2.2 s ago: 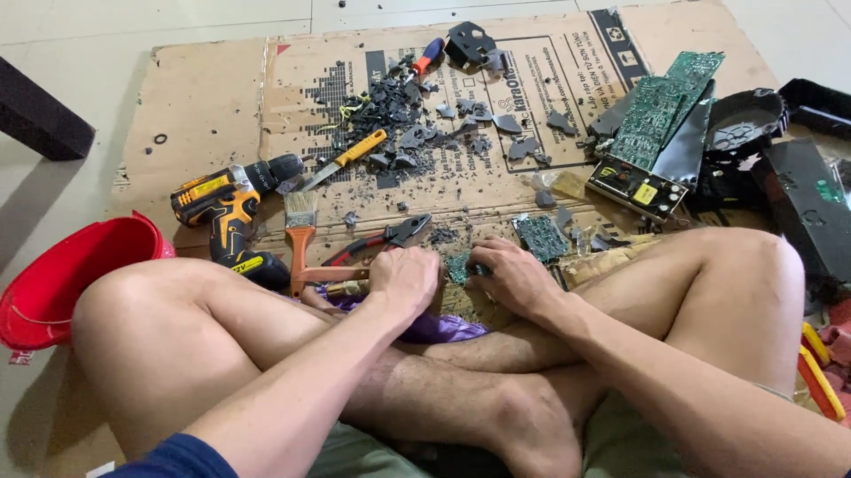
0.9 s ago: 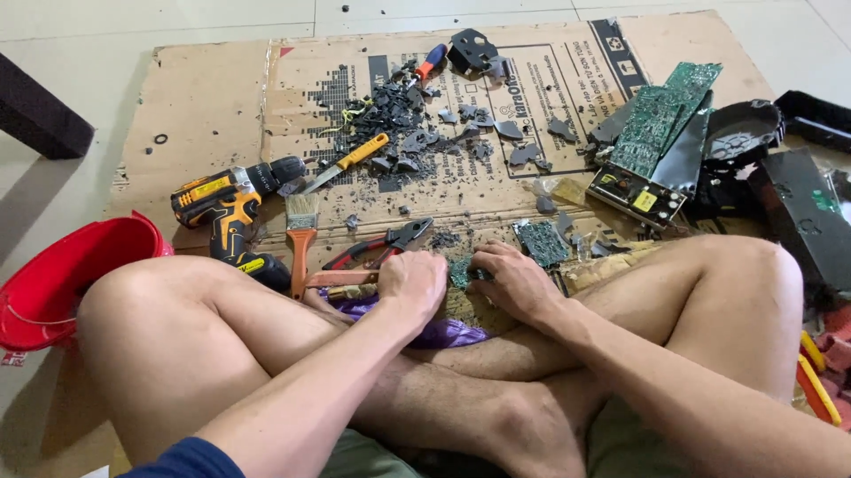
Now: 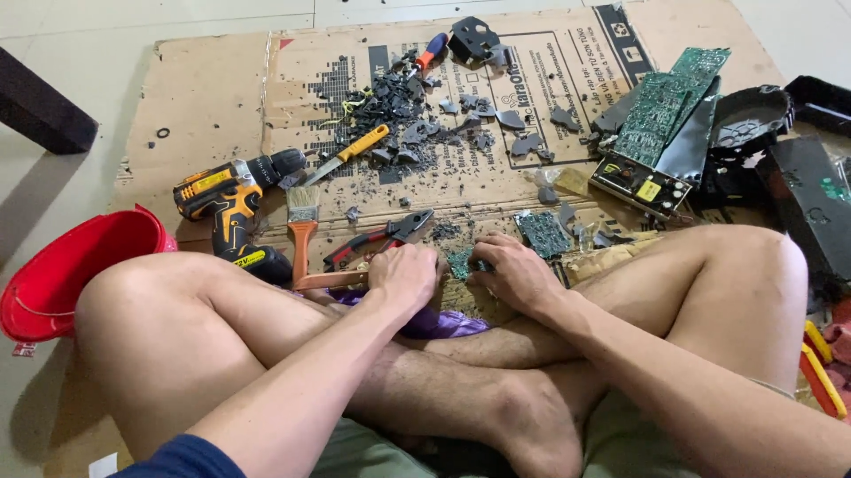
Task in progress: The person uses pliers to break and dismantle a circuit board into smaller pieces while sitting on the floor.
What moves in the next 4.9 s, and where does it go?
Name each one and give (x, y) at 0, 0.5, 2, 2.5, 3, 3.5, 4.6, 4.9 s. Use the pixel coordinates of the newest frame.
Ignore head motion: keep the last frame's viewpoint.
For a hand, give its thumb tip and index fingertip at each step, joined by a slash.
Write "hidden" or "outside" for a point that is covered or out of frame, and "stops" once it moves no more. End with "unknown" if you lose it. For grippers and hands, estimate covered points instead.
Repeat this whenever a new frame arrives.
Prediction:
wooden-handled tool: (347, 279) (345, 279) (353, 277) (349, 285) (357, 290) (363, 293) (358, 270) (354, 267)

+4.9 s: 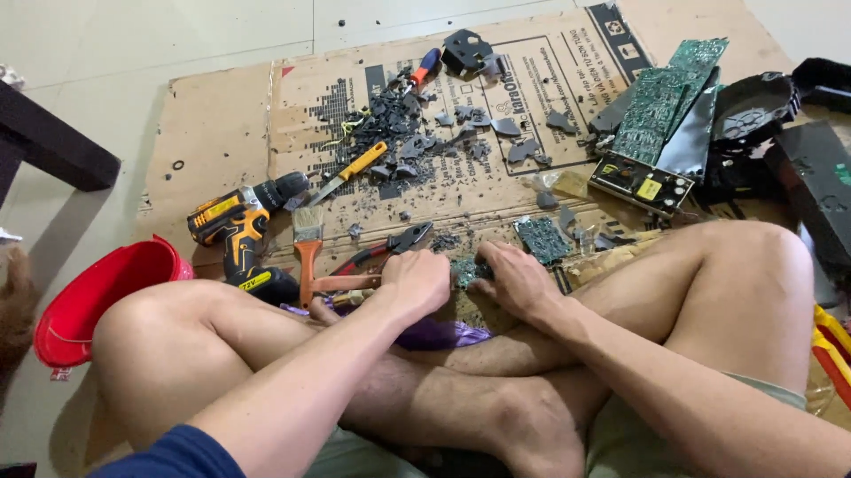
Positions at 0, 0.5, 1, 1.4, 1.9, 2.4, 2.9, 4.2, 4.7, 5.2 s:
wooden-handled tool: (359, 281) (361, 285) (366, 285) (374, 288) (367, 291) (365, 270) (377, 268) hidden (388, 286) (383, 314)
small green circuit board: (467, 271) (469, 272) (471, 270) (479, 266) (475, 268) (477, 269) (481, 270) stops
left hand: (438, 280)/(433, 283) (437, 284)/(435, 289) (440, 282)/(439, 288) (453, 273)/(450, 281) (452, 275)/(441, 278) (444, 268)/(441, 278) (455, 275)/(449, 279) (467, 290)/(458, 292) (464, 270)/(466, 279) (467, 282)/(457, 283)

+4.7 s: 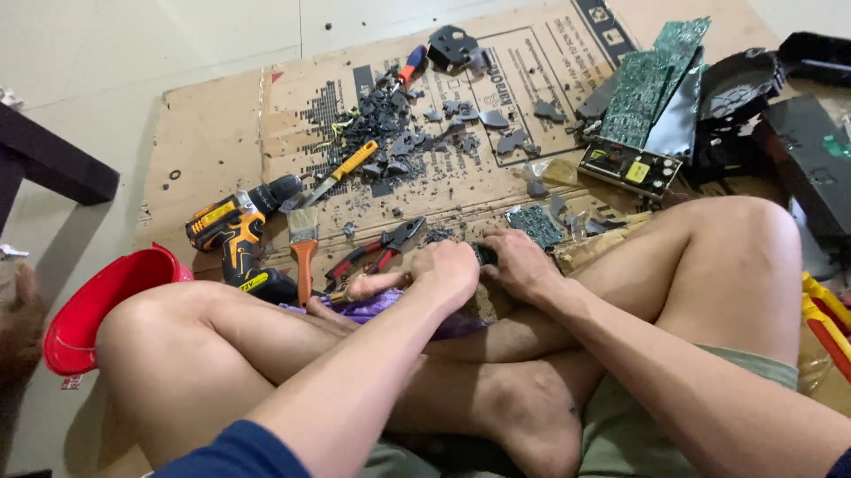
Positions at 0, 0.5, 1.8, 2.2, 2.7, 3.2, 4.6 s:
wooden-handled tool: (382, 281) (379, 309) (367, 310) (357, 315) (381, 290) (379, 288) (376, 275)
right hand: (482, 272)/(483, 252) (482, 272)/(482, 248) (483, 270)/(480, 248) (482, 273)/(479, 247) (483, 273)/(481, 249) (484, 270)/(483, 252) (486, 263)/(482, 230)

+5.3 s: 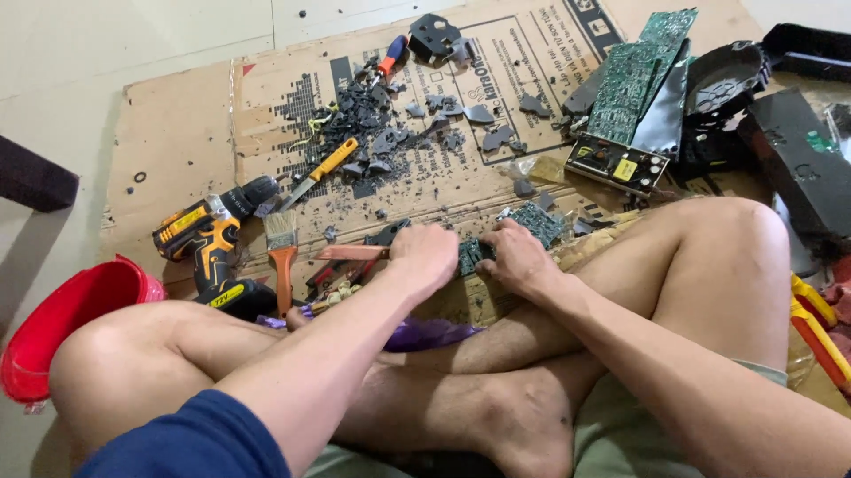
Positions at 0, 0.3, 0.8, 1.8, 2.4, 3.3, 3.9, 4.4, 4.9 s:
wooden-handled tool: (364, 252) (361, 238) (367, 256) (368, 245) (372, 277) (372, 263) (376, 324) (382, 286) (375, 271)
left hand: (440, 250)/(437, 256) (442, 245)/(435, 250) (444, 254)/(439, 262) (442, 256)/(440, 263) (441, 265)/(445, 272) (451, 264)/(442, 272) (464, 265)/(461, 276) (454, 263)/(458, 269) (450, 261)/(451, 272)

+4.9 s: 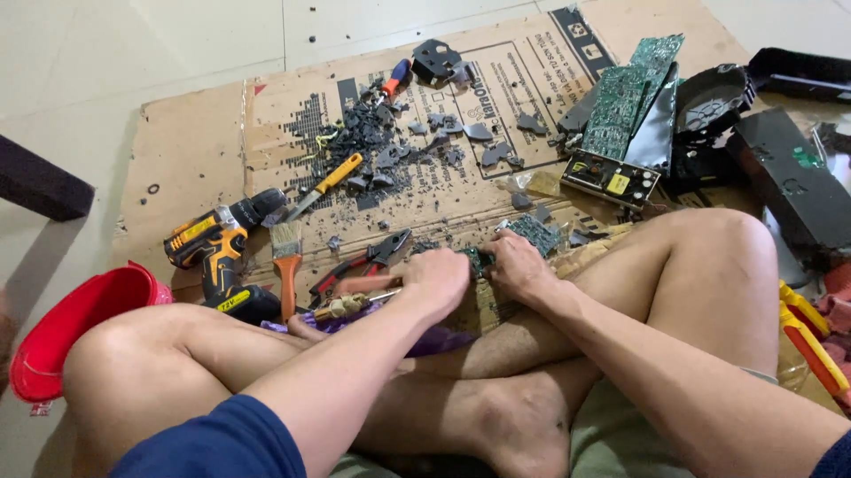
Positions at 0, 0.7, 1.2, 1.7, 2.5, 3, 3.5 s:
wooden-handled tool: (376, 281) (381, 273) (298, 279) (299, 300) (317, 270) (322, 266) (322, 256)
small green circuit board: (477, 260) (481, 259) (440, 259) (427, 269) (438, 269) stops
left hand: (449, 272)/(450, 283) (457, 266)/(452, 267) (390, 272)/(394, 266) (393, 275)/(392, 284) (406, 257)/(403, 266) (407, 250)/(403, 260) (408, 258)/(401, 268)
right hand: (483, 269)/(479, 260) (478, 271)/(480, 247) (430, 263)/(477, 237) (442, 294)/(432, 245) (431, 306)/(439, 242) (435, 305)/(440, 244) (440, 311)/(441, 248)

